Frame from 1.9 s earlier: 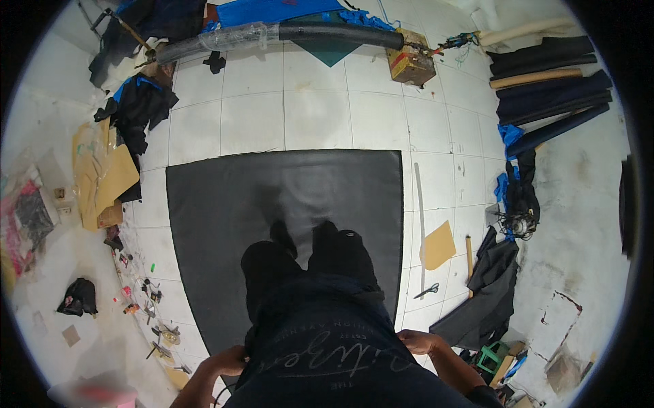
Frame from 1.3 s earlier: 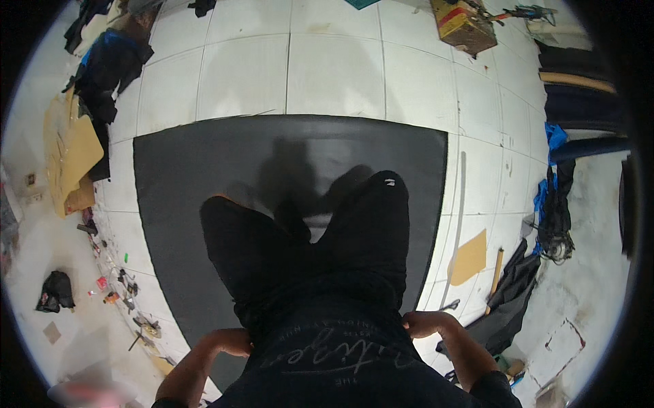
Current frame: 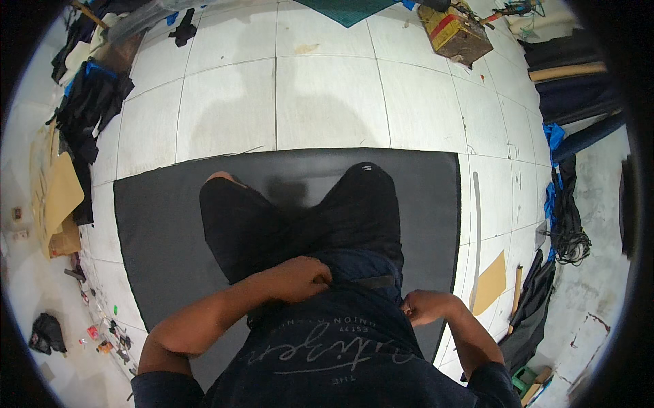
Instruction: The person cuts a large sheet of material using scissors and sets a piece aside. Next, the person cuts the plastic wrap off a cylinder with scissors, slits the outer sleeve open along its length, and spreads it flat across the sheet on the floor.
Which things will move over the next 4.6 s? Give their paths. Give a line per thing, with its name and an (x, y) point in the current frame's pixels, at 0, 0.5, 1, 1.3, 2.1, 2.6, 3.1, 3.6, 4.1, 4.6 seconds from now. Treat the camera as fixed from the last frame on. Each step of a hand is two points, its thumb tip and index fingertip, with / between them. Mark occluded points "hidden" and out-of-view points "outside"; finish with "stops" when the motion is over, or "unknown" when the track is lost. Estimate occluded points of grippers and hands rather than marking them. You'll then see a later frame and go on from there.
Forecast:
left hand: (324, 289)/(327, 282) (323, 285)/(327, 278) (317, 293)/(321, 279) (310, 291)/(315, 280) (321, 281)/(323, 271) (322, 283)/(322, 274) (321, 286)/(319, 279) (314, 285)/(310, 283) (316, 280)/(311, 278) (316, 286)/(313, 281)
right hand: (406, 325)/(406, 320) (362, 288)/(361, 280) (342, 288)/(348, 283) (341, 290)/(345, 285) (352, 284)/(355, 286) (342, 283)/(343, 285) (329, 287)/(332, 276) (350, 298)/(353, 286) (332, 293)/(324, 285) (343, 296)/(348, 288)

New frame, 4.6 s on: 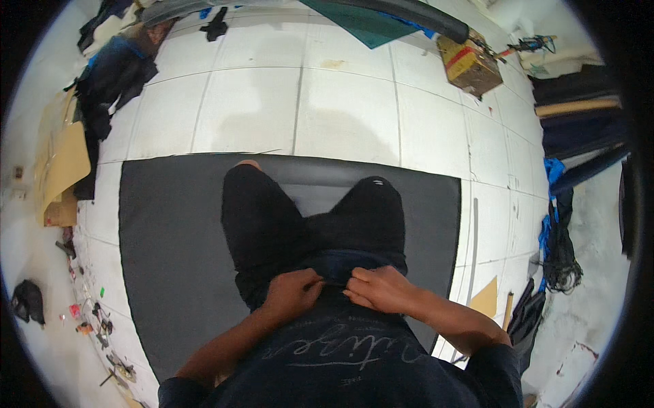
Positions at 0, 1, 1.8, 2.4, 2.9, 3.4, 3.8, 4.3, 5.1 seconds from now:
left hand: (323, 285)/(320, 281) (340, 294)/(344, 287) (335, 292)/(339, 288) (363, 292)/(354, 290) (367, 303)/(353, 287) (363, 297)/(348, 288) (357, 297)/(352, 287) (297, 247)/(295, 240) (259, 249)/(239, 247)
right hand: (349, 297)/(355, 289) (356, 293)/(361, 288) (391, 295)/(397, 301) (400, 273)/(403, 286) (404, 278)/(404, 292) (404, 289)/(406, 300) (398, 287)/(398, 299) (381, 280)/(382, 276) (418, 217)/(420, 222)

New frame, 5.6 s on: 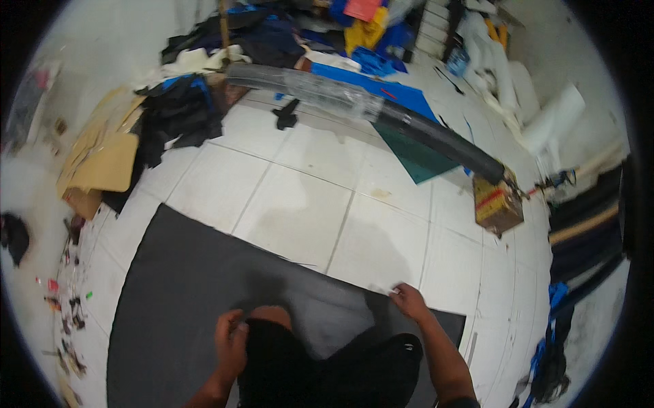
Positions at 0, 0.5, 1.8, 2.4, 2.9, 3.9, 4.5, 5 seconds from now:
left hand: (247, 327)/(237, 316) outside/(283, 395) outside outside outside unknown
right hand: (390, 296)/(395, 292) (320, 353)/(323, 355) outside outside outside outside outside (442, 407)/(448, 395)

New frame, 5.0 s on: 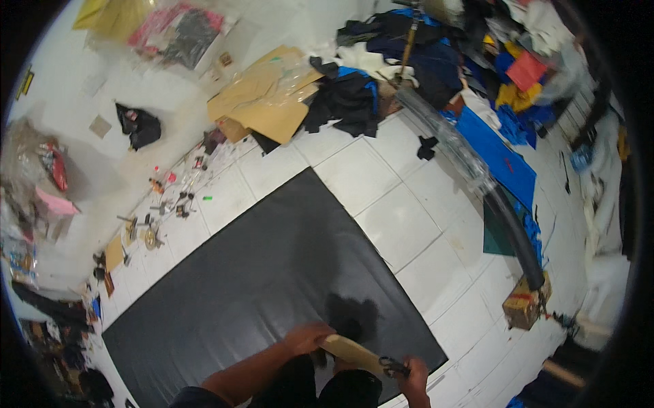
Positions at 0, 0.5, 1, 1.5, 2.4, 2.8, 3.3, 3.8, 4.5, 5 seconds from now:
large black-handled scissors: (391, 366) (420, 292) (413, 242) (360, 141) (447, 174) (507, 183) (517, 197) (515, 209) (506, 209) (508, 221)
tan paper pattern with a rounded end: (353, 353) (304, 177) (271, 89) (245, 101) (245, 101) (245, 101) (245, 101) (245, 101) hidden hidden
clear printed plastic wrap: (457, 151) (457, 151) (457, 151) (457, 151) (457, 151) (457, 151) (457, 151) (457, 151) (457, 151) (464, 164)
left hand: (325, 339)/(332, 331) (265, 179)/(268, 178) (238, 111)/(238, 115) (324, 151)/(328, 162) (432, 173)/(436, 188) (497, 186)/(502, 196) (517, 180)/(523, 191) (517, 184)/(516, 195) (507, 193)/(505, 198) (489, 197)/(488, 192)
right hand: (399, 372)/(406, 366) (413, 292)/(419, 299) (398, 240)/(406, 247) (362, 141)/(368, 140) (442, 210)/(429, 215) (502, 221)/(491, 222) (516, 220)/(511, 224) (517, 219)/(516, 221) (513, 216)/(511, 214) (517, 218)/(516, 225)

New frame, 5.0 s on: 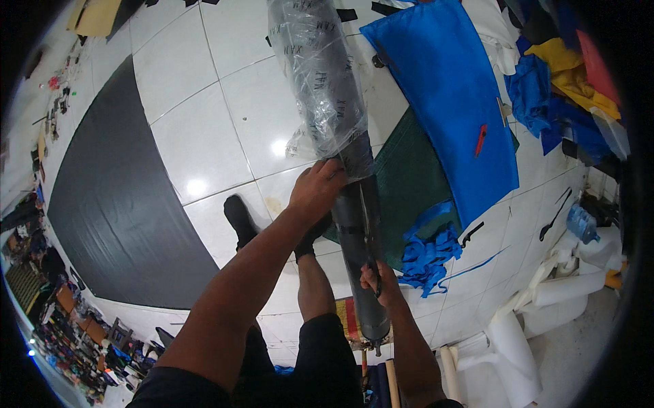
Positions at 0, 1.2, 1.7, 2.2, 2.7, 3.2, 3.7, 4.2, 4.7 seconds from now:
large black-handled scissors: (370, 243) (356, 142) (355, 134) (373, 101) (380, 184) (351, 201) (341, 178) (332, 157) (344, 185)
clear printed plastic wrap: (322, 87) (318, 85) (318, 84) (315, 75) (305, 71) (322, 73) (318, 73) (318, 70) (317, 67)
left hand: (338, 187)/(343, 176) (332, 179)/(325, 176) (307, 166)/(297, 164) (284, 151)/(284, 146) (284, 78)/(271, 63) (314, 143)/(305, 143) (311, 146)/(307, 149) (298, 146)/(292, 153) (290, 117)/(273, 96)
right hand: (365, 269)/(363, 270) (351, 183)/(372, 164) (346, 170)/(369, 157) (369, 131)/(382, 124) (369, 215)/(374, 213) (350, 234)/(354, 239) (335, 210)/(343, 217) (323, 181)/(331, 190) (332, 215)/(344, 213)

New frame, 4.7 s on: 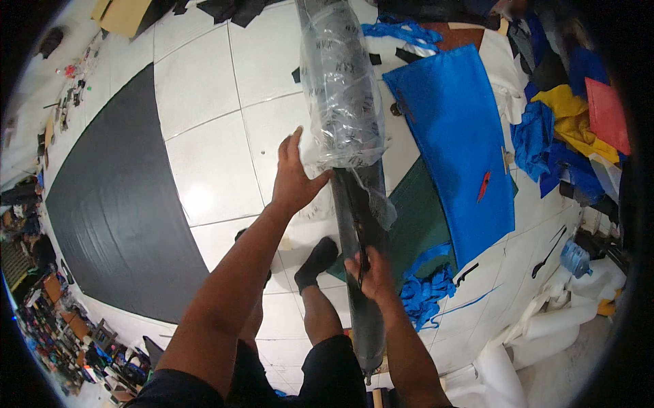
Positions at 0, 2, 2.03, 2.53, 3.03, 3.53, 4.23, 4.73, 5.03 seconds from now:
large black-handled scissors: (359, 231) (351, 198) (351, 198) (346, 166) (341, 144) (341, 127) (342, 112) (354, 139) (349, 134)
clear printed plastic wrap: (344, 112) (331, 124) (331, 124) (330, 125) (327, 124) (329, 118) (329, 113) (323, 97) (314, 91)
left hand: (317, 164)/(303, 141) (329, 161)/(324, 166) (329, 161)/(324, 166) (317, 162)/(310, 168) (311, 163)/(305, 168) (307, 166)/(300, 172) (306, 161)/(297, 163) (327, 71)/(315, 74) (312, 71)/(307, 76)
right hand: (346, 258)/(356, 257) (330, 225)/(351, 229) (329, 225)/(351, 228) (327, 195)/(351, 198) (315, 169)/(340, 174) (315, 150)/(336, 158) (318, 136)/(337, 146) (331, 165)/(342, 164) (336, 158)/(338, 163)

